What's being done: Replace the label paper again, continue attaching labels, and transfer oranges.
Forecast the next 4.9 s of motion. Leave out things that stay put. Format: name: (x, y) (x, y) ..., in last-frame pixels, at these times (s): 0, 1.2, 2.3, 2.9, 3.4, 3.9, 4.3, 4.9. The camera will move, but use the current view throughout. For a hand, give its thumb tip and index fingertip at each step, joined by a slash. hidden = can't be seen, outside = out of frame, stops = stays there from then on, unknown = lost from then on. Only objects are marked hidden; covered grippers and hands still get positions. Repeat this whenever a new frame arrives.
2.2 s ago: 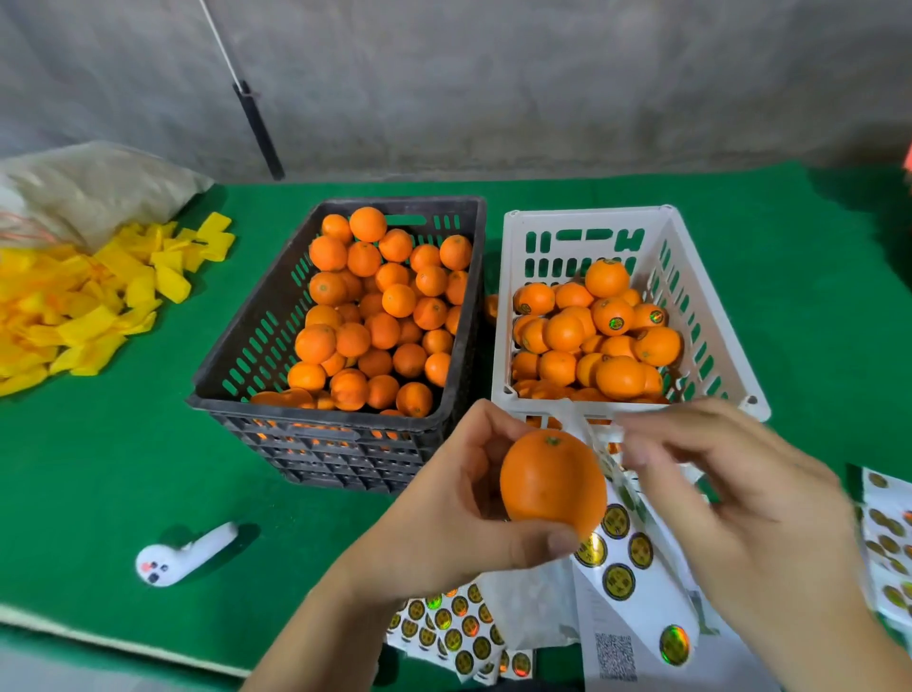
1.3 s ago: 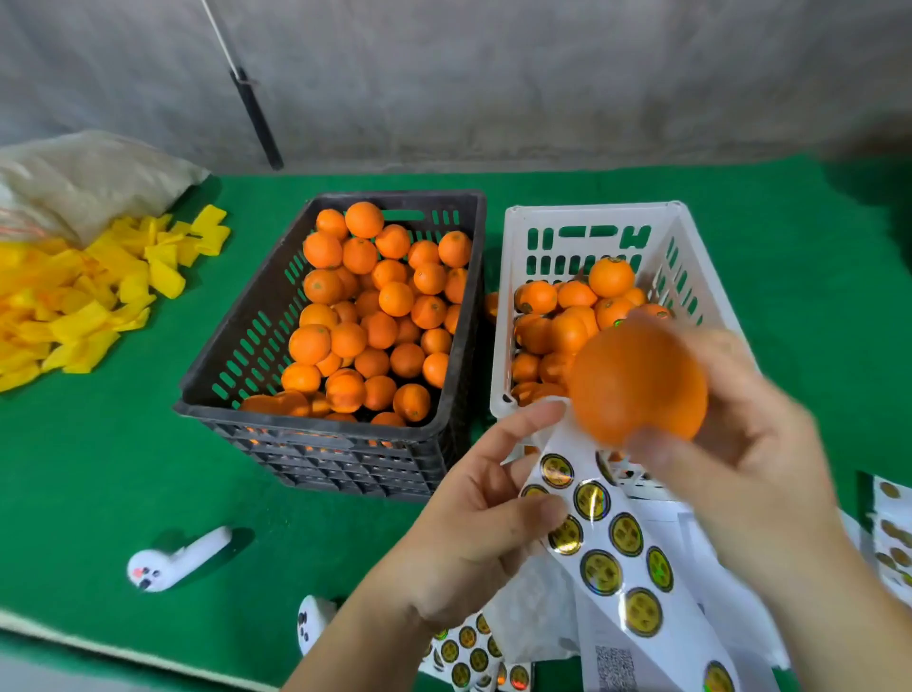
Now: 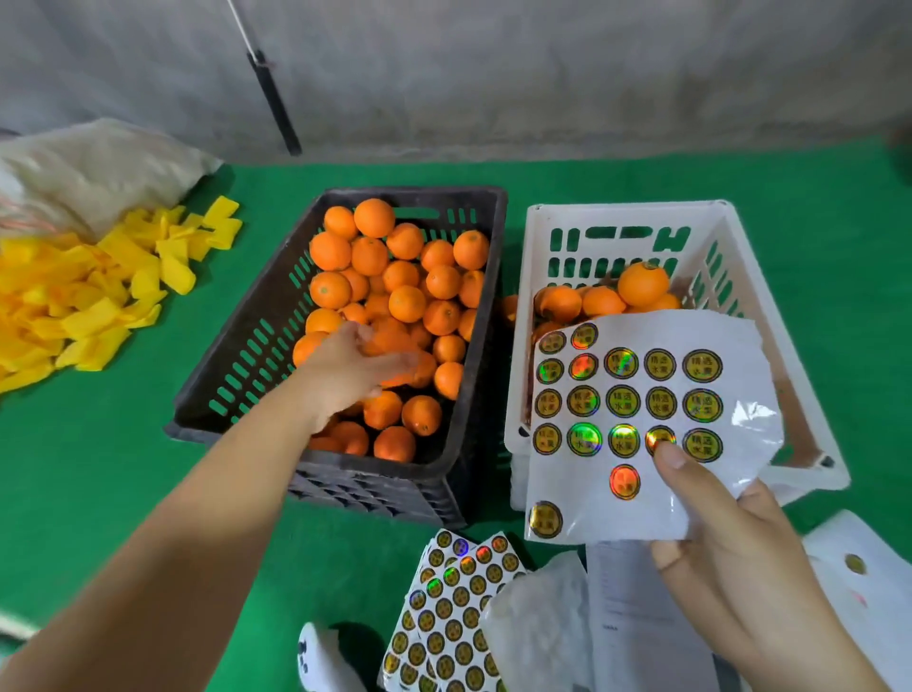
white sheet of round holographic labels: (644, 421) (555, 590) (500, 469) (575, 418) (608, 397) (611, 409) (625, 477) (605, 485)
orange: (388, 352) (482, 673) (540, 556) hidden hidden hidden hidden hidden
orange: hidden hidden hidden hidden hidden (468, 450) (580, 586) (592, 659)
left hand: (426, 357)/(384, 335) (520, 672)/(543, 533) (482, 482)/(558, 484) (489, 424)/(496, 422) (420, 440)/(437, 387) (501, 488)/(499, 442) (631, 630)/(623, 499) outside/(594, 506)
right hand: (658, 462)/(651, 426) (632, 665)/(608, 629) (552, 601)/(550, 496) (639, 455)/(618, 448) (661, 413)/(637, 447) (665, 424)/(687, 406) (678, 480)/(751, 457) (716, 588)/(674, 616)

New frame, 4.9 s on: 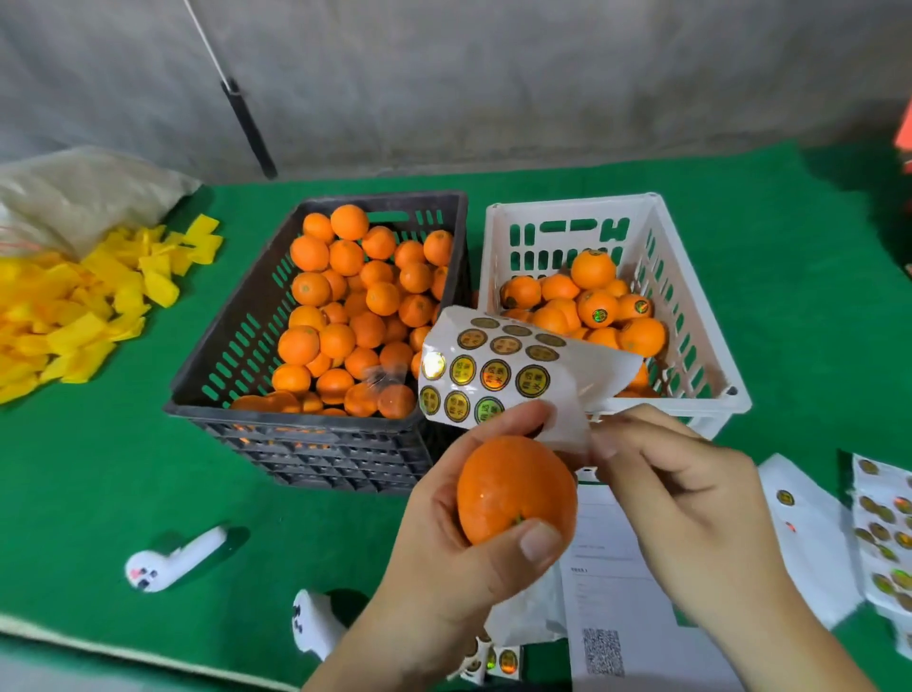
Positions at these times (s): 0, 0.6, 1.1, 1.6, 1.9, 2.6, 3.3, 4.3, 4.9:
white sheet of round holographic labels: (524, 378) (542, 400) (477, 371) (540, 344) (558, 336) (544, 350) (553, 360) (548, 355) (518, 353)
orange: (516, 495) (493, 463) (609, 369) hidden hidden hidden hidden hidden hidden
orange: hidden hidden hidden hidden hidden hidden (382, 382) (368, 322) (465, 412)
left hand: (559, 493)/(524, 405) (550, 487)/(519, 396) (453, 388)/(486, 361) (477, 376)/(493, 369) (399, 405)/(403, 381) (413, 391)/(389, 382) (412, 384)/(376, 362) (392, 290)/(386, 287) (463, 354)/(479, 344)
right hand: (604, 440)/(583, 476) (543, 471)/(527, 426) (572, 407)/(654, 321) (582, 359)/(564, 348) (596, 359)/(583, 358) (585, 369)/(571, 358) (600, 383)/(581, 365) (596, 382)/(577, 362) (586, 411)/(596, 397)

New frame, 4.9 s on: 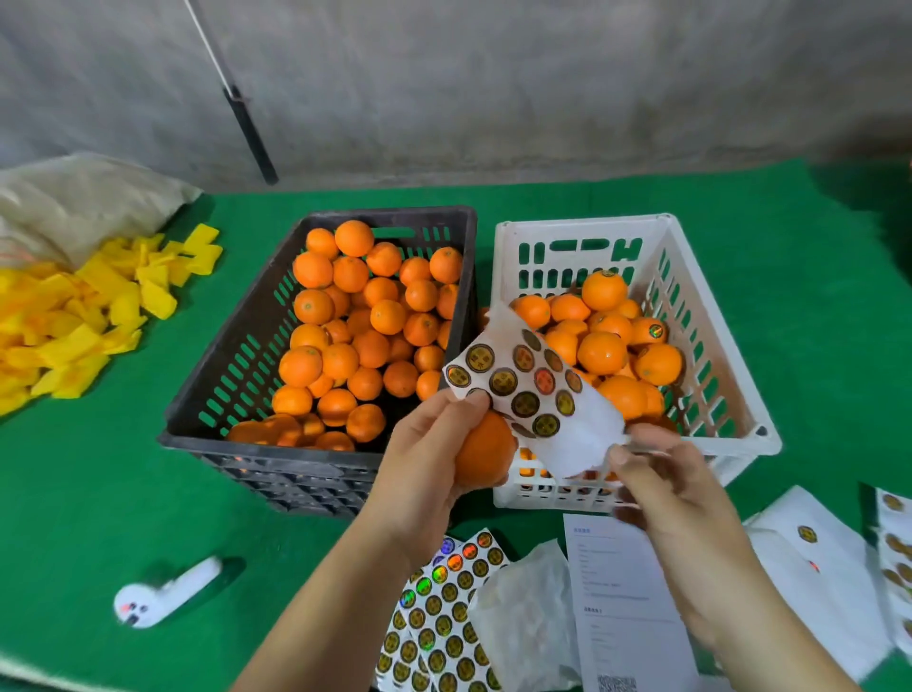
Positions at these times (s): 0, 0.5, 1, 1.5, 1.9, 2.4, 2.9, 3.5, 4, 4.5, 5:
white sheet of round holographic labels: (539, 392) (545, 459) (561, 508) (579, 539) (550, 444) (582, 432) (530, 381) (582, 377) (588, 399) (559, 440) (563, 617)
orange: (479, 448) (507, 506) (515, 519) (524, 522) (520, 499) (528, 503) (654, 322) stops
orange: (366, 422) (366, 422) (366, 422) (366, 422) (366, 422) (366, 422) (366, 422) (368, 417) (372, 345) (432, 471) (474, 582)
left hand: (482, 396)/(498, 383) (533, 472)/(554, 484) (544, 492)/(549, 508) (540, 498)/(559, 503) (526, 461)/(546, 463) (510, 449)/(557, 465) (464, 368)/(490, 350) (362, 438)/(387, 402) (396, 364)/(368, 330) (474, 466)/(471, 427) (530, 613)/(498, 492)
right hand: (610, 454)/(621, 439) (566, 510)/(562, 498) (588, 516)/(572, 521) (590, 514)/(577, 501) (585, 532)/(569, 522) (513, 589)/(502, 488) (635, 394)/(567, 392) (607, 407)/(593, 378) (613, 422)/(602, 384) (581, 465)/(572, 426) (554, 519)/(552, 479)

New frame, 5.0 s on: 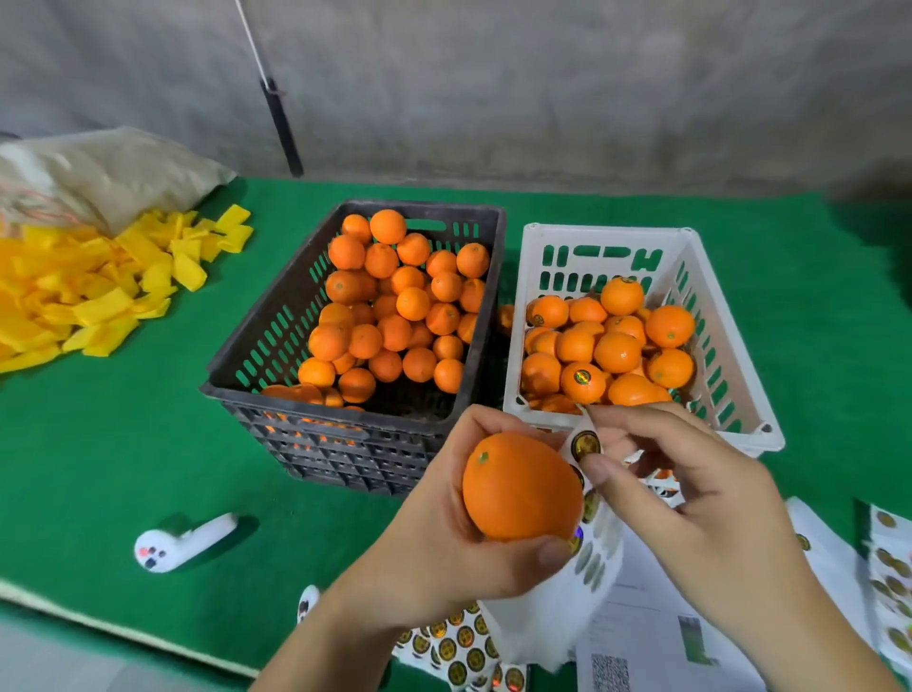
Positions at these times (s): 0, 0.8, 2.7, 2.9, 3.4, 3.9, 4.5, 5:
white sheet of round holographic labels: (587, 542) (585, 554) (622, 379) (605, 399) (606, 447) (575, 563) (606, 544) (602, 510)
orange: (522, 489) (523, 493) (545, 276) stops
orange: (449, 375) (449, 375) (449, 351) (423, 311) (491, 432) (520, 469) (526, 479) (530, 471)
left hand: (560, 534)/(534, 436) (563, 541)/(536, 447) (459, 351)/(442, 351) (450, 304)/(439, 304) (527, 431)/(529, 378) (572, 474)/(559, 403) (575, 479)/(568, 404) (591, 491)/(568, 417)
right hand: (583, 462)/(583, 429) (597, 472)/(572, 456) (688, 389)/(680, 379) (675, 395)/(659, 376) (661, 407)/(652, 374) (592, 471)/(597, 432) (627, 473)/(606, 481) (651, 423)/(638, 402)

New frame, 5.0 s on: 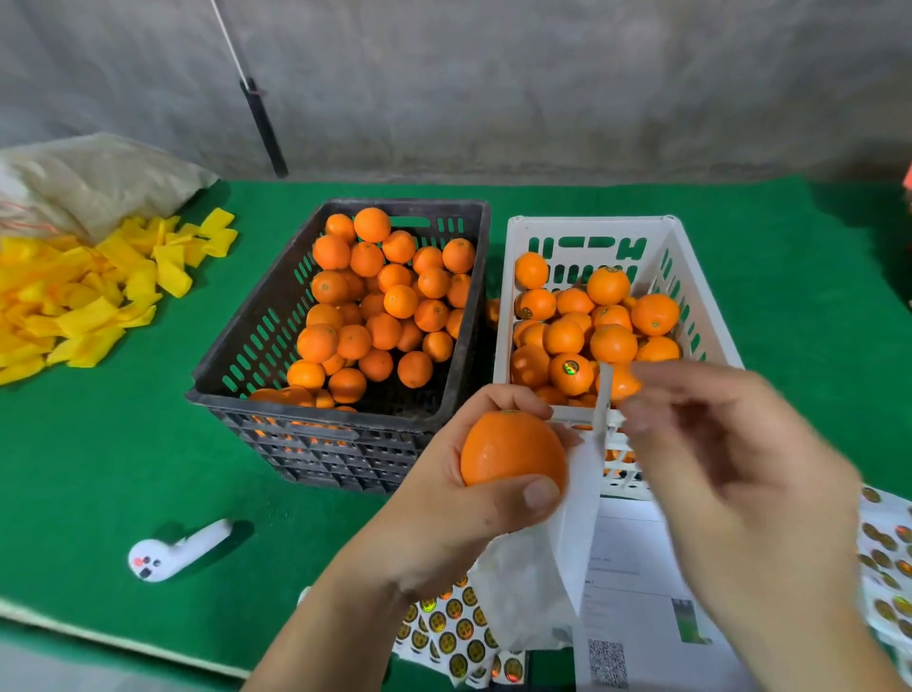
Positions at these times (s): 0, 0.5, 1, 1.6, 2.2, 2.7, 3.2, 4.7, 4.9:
white sheet of round holographic labels: (581, 499) (563, 588) (571, 574) (536, 446) (595, 391) (571, 391) (569, 422) (584, 492) (588, 490)
orange: (513, 464) (549, 445) (575, 414) hidden hidden hidden hidden hidden hidden
orange: (415, 370) (415, 370) (415, 370) (415, 370) (422, 368) (420, 347) (432, 374) (518, 466) (526, 460)
left hand: (569, 481)/(548, 409) (584, 519)/(563, 379) (601, 534)/(560, 361) (482, 391)/(486, 324) (420, 384)/(431, 355) (431, 370)/(414, 339) (392, 329)/(485, 416) (560, 483)/(522, 440) (563, 467)/(532, 435)
right hand: (627, 412)/(613, 391) (516, 516)/(550, 384) (592, 453)/(581, 363) (597, 407)/(578, 377) (632, 397)/(627, 361) (606, 393)/(598, 363) (614, 396)/(609, 355) (582, 480)/(561, 429) (517, 529)/(544, 404)

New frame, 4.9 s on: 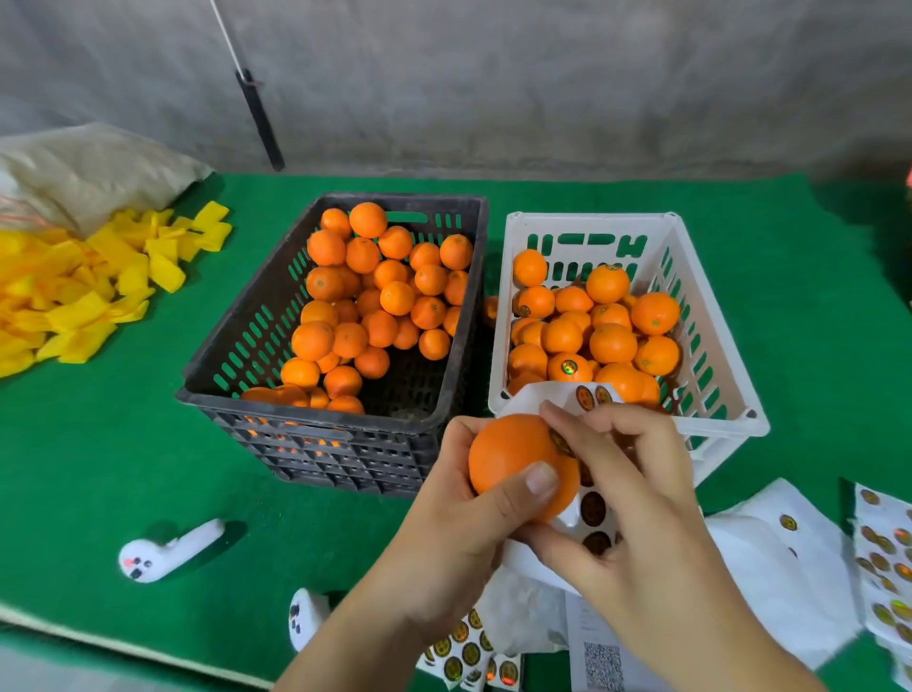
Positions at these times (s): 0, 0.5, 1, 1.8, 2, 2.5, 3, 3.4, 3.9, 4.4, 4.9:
white sheet of round holographic labels: (587, 499) (593, 498) (571, 399) (583, 338) (595, 351) (582, 376) (574, 405) (565, 405) (591, 425) (548, 384) (536, 378)
orange: (523, 468) (573, 375) (625, 310) hidden hidden hidden hidden hidden hidden hidden hidden
orange: (312, 341) (312, 341) (312, 341) (328, 334) (347, 306) (454, 348) (476, 436) (498, 496) (502, 503) (499, 456) (620, 303)
left hand: (561, 477)/(530, 440) (525, 413)/(547, 408) (531, 401)/(544, 349) (353, 371)/(355, 322) (401, 334)/(367, 315) (456, 369)/(489, 336) (530, 489)/(507, 412) (562, 540)/(502, 417) (570, 554)/(506, 417) (549, 494)/(527, 408) (489, 404)/(458, 353)
right hand: (513, 538)/(543, 409) (552, 430)/(578, 337) (625, 322)/(674, 267) (600, 358)/(603, 333) (607, 378)/(608, 337) (601, 398)/(613, 354) (580, 433)/(607, 379) (574, 461)/(573, 436) (636, 415)/(633, 410) (509, 545)/(523, 411) (601, 363)/(672, 273)

